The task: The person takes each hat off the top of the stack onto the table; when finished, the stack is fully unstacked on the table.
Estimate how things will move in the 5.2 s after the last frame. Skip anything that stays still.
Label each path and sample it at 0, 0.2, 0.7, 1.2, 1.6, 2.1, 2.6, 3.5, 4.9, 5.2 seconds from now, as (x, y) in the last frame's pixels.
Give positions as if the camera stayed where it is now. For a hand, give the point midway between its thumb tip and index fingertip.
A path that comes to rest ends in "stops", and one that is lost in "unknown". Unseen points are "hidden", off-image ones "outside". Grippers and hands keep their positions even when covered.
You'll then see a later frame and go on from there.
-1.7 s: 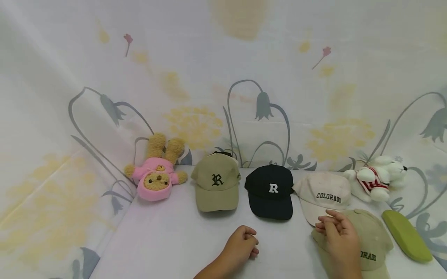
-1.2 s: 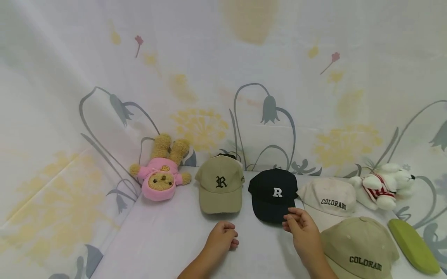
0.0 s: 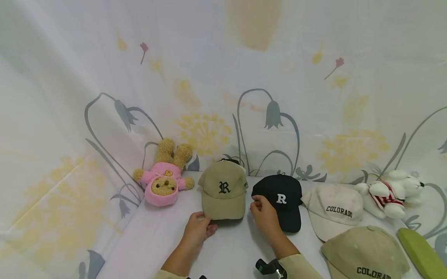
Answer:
khaki cap with black gothic R: (223, 190) (223, 190) (223, 190) (222, 190) (223, 192) (224, 194) (223, 197) (227, 209) (257, 239) (261, 242)
left hand: (210, 213) (209, 213) (209, 213) (208, 212) (209, 213) (209, 215) (207, 220) (209, 231) (238, 269) (242, 272)
right hand: (254, 199) (252, 197) (251, 190) (250, 188) (250, 188) (251, 188) (250, 192) (255, 199) (288, 229) (292, 231)

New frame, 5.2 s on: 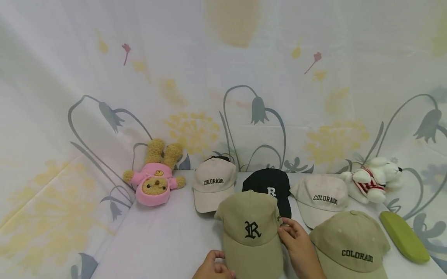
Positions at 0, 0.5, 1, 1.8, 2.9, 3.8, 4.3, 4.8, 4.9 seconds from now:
khaki cap with black gothic R: (251, 234) (262, 237) (273, 239) (278, 241) (277, 239) (268, 226) stops
left hand: (233, 263) (243, 267) (252, 268) (260, 270) (258, 269) (239, 252) (216, 229) (203, 211) (202, 210)
right hand: (281, 222) (293, 229) (304, 234) (307, 232) (313, 243) (304, 221) (271, 206) (247, 193) (245, 190)

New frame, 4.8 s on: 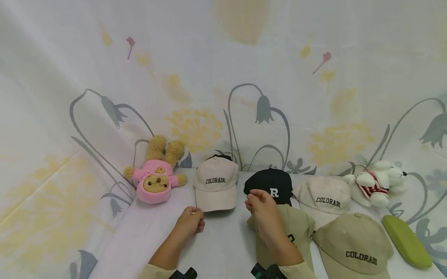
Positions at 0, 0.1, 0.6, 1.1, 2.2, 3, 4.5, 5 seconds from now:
off-white COLORADO cap: (216, 184) (216, 184) (216, 184) (215, 184) (215, 185) (215, 186) (213, 196) (212, 201)
left hand: (204, 210) (204, 209) (202, 203) (200, 203) (200, 203) (199, 204) (196, 216) (193, 222)
right hand: (250, 193) (247, 191) (242, 178) (240, 178) (240, 179) (240, 181) (239, 187) (238, 191)

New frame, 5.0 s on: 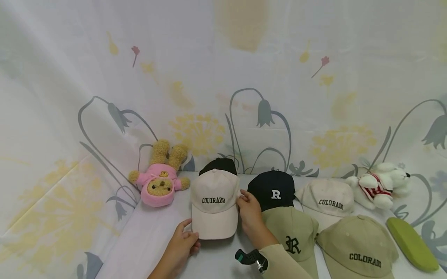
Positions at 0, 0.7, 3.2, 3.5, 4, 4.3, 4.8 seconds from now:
off-white COLORADO cap: (214, 204) (211, 215) (214, 245) stops
left hand: (197, 225) (191, 236) unknown
right hand: (240, 193) (239, 202) (243, 235) (248, 222) (244, 198) (237, 193) (239, 195)

